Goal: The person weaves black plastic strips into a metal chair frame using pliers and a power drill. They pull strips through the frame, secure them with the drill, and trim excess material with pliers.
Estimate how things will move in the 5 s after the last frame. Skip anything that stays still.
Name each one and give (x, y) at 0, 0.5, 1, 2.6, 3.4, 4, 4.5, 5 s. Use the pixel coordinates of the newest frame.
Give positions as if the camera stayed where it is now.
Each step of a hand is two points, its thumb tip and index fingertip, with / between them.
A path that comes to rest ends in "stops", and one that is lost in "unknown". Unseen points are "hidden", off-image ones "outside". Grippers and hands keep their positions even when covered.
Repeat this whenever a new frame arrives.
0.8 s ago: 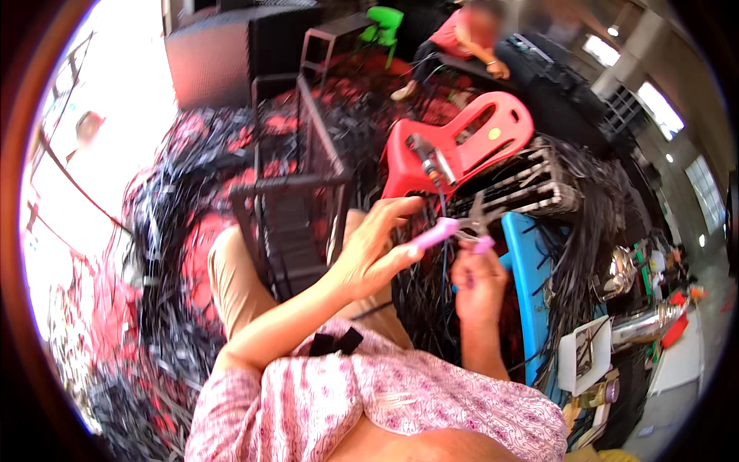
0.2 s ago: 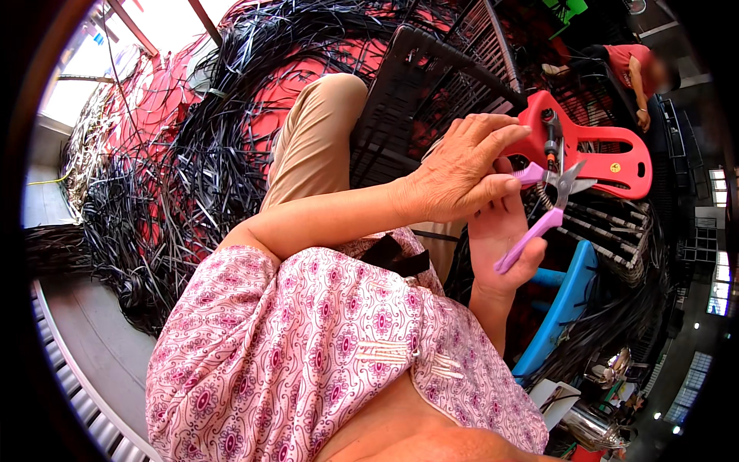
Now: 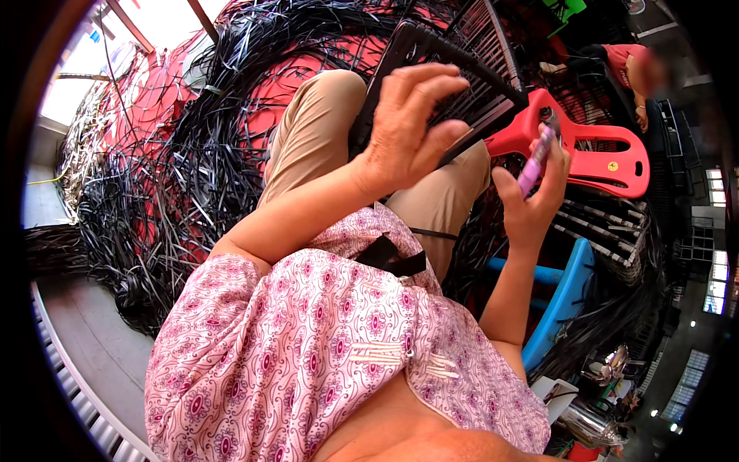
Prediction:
purple-handled pliers: (538, 152) (496, 82) (504, 91) (576, 303) stops
black metal chair frame: (450, 87) (450, 87) (433, 98) (410, 111) (433, 82) (417, 99) stops
black plastic strip: hidden hidden hidden (396, 172) (456, 192) (516, 28) (490, 8) (492, 9)
left hand: (464, 126)/(460, 79) (385, 53)/(364, 29) (395, 58)/(389, 47) outside (378, 62)/(389, 78) (452, 82)/(445, 25) (457, 73)/(444, 38) (453, 71)/(442, 40)
right hand: (496, 169)/(542, 128) (499, 115)/(528, 77) (503, 117)/(534, 91) (388, 176)/(381, 183) (447, 166)/(435, 146) (482, 31)/(475, 27) (476, 7)/(463, 16) (480, 8)/(464, 16)

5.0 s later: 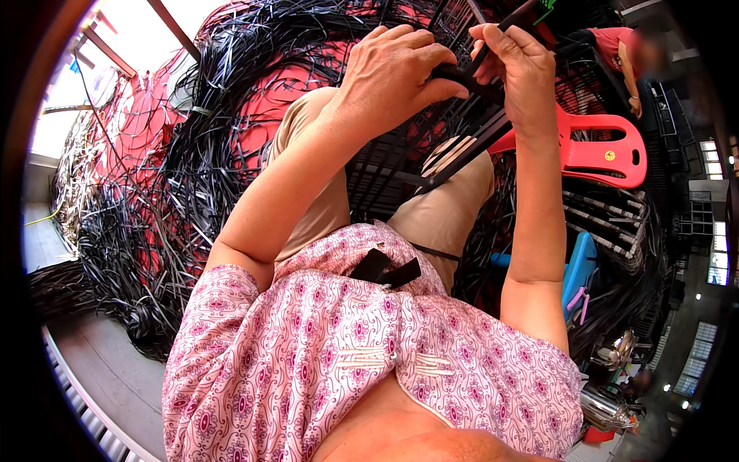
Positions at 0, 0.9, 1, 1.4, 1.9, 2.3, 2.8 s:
black plastic strip: (502, 25) (465, 67) (471, 62) (500, 38) (445, 151) (495, 130) (493, 51)
left hand: (462, 94)/(448, 59) (463, 97)/(471, 69) (468, 95)/(473, 72) (455, 88)/(457, 69) (459, 96)/(463, 85) (468, 102)/(484, 60) (473, 101)/(483, 29)
right hand: (490, 25)/(471, 32) (443, 59)/(447, 62) (443, 61)/(448, 62) (504, 53)/(506, 47) (448, 129)/(441, 129) (495, 87)/(478, 103) (478, 65)/(482, 70)

